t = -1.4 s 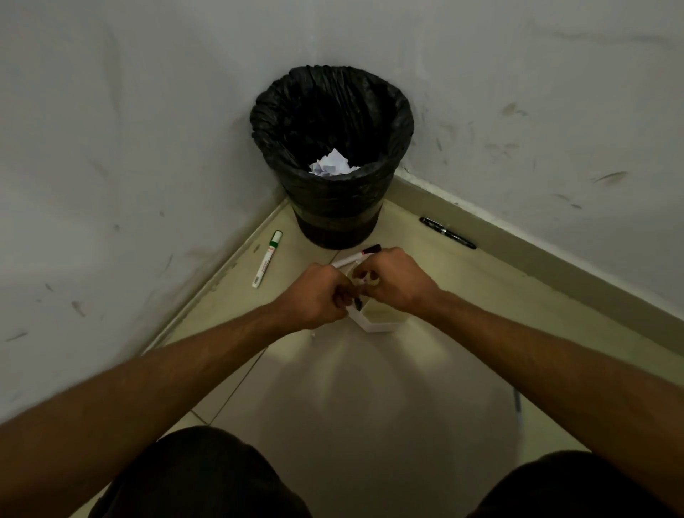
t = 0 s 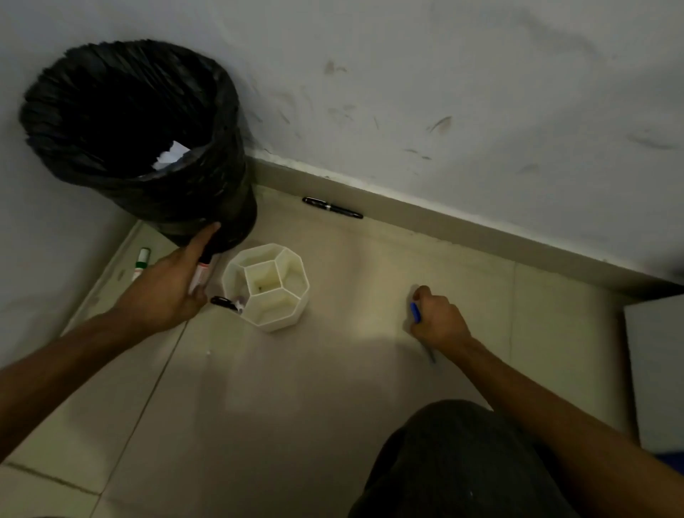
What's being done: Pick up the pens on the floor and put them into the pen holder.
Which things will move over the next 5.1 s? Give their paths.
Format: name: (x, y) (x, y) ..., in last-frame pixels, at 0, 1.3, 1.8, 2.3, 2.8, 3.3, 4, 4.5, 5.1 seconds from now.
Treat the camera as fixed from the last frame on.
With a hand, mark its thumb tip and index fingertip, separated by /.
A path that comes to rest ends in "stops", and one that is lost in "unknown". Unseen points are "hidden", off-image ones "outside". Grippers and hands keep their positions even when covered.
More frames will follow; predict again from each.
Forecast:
white marker with green cap: (140, 267) (140, 267) (140, 267) (134, 268) (150, 284) (244, 287) (218, 243) (245, 254) (232, 257)
black pen with silver trim: (332, 207) (332, 207) (332, 207) (336, 239) (307, 236) (274, 286) (269, 232) (276, 246) (275, 246)
blue pen: (421, 329) (301, 256) (297, 283) stops
white marker with black cap: (200, 273) (285, 265) (297, 291) stops
left hand: (206, 292)/(210, 223) (291, 271)/(290, 255) (181, 275)/(189, 271) (146, 283)/(120, 252) (163, 278)/(145, 230) (249, 285)/(250, 266) (215, 224)/(214, 211) (244, 251)/(248, 232) (203, 317)/(215, 287)
right hand: (411, 324)/(418, 304) (301, 262)/(296, 251) (333, 227)/(327, 217) (326, 235)/(332, 229) (302, 236)/(300, 222) (268, 290)/(266, 278) (276, 226)/(274, 214) (276, 248)/(270, 238) (284, 326)/(277, 232)

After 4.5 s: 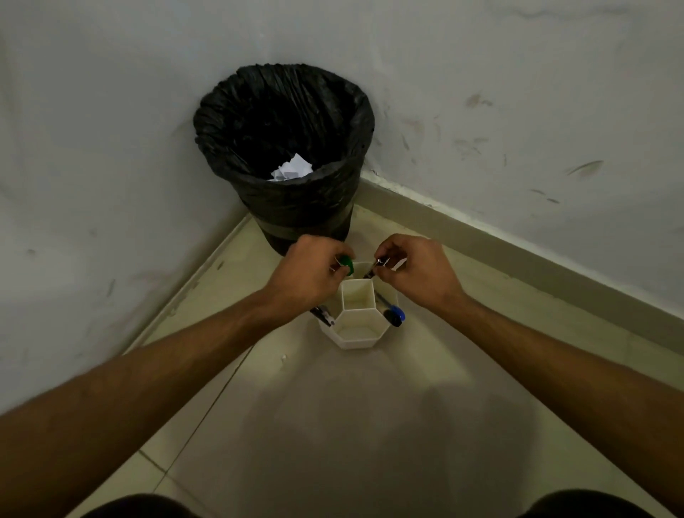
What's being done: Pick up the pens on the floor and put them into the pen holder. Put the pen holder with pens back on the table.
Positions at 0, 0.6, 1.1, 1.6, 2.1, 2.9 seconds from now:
white octagonal pen holder: (357, 305) (357, 305) (347, 301) (551, 144) hidden hidden
white marker with green cap: (346, 268) (332, 269) (333, 258) (555, 13) hidden hidden
black pen with silver trim: (377, 266) (375, 266) (344, 260) (579, 38) hidden hidden
blue pen: (391, 308) (391, 308) (382, 310) outside hidden hidden
white marker with black cap: (390, 316) (390, 316) (375, 316) (650, 242) hidden hidden
slim dark pen: (322, 315) (322, 315) (306, 291) (480, 68) hidden hidden
left hand: (348, 265)/(353, 247) (293, 322)/(306, 294) (275, 322)/(286, 298) (301, 222)/(325, 185) unknown
right hand: (378, 268)/(374, 257) (371, 349)/(378, 252) (344, 336)/(364, 263) (499, 280)/(609, 97) unknown

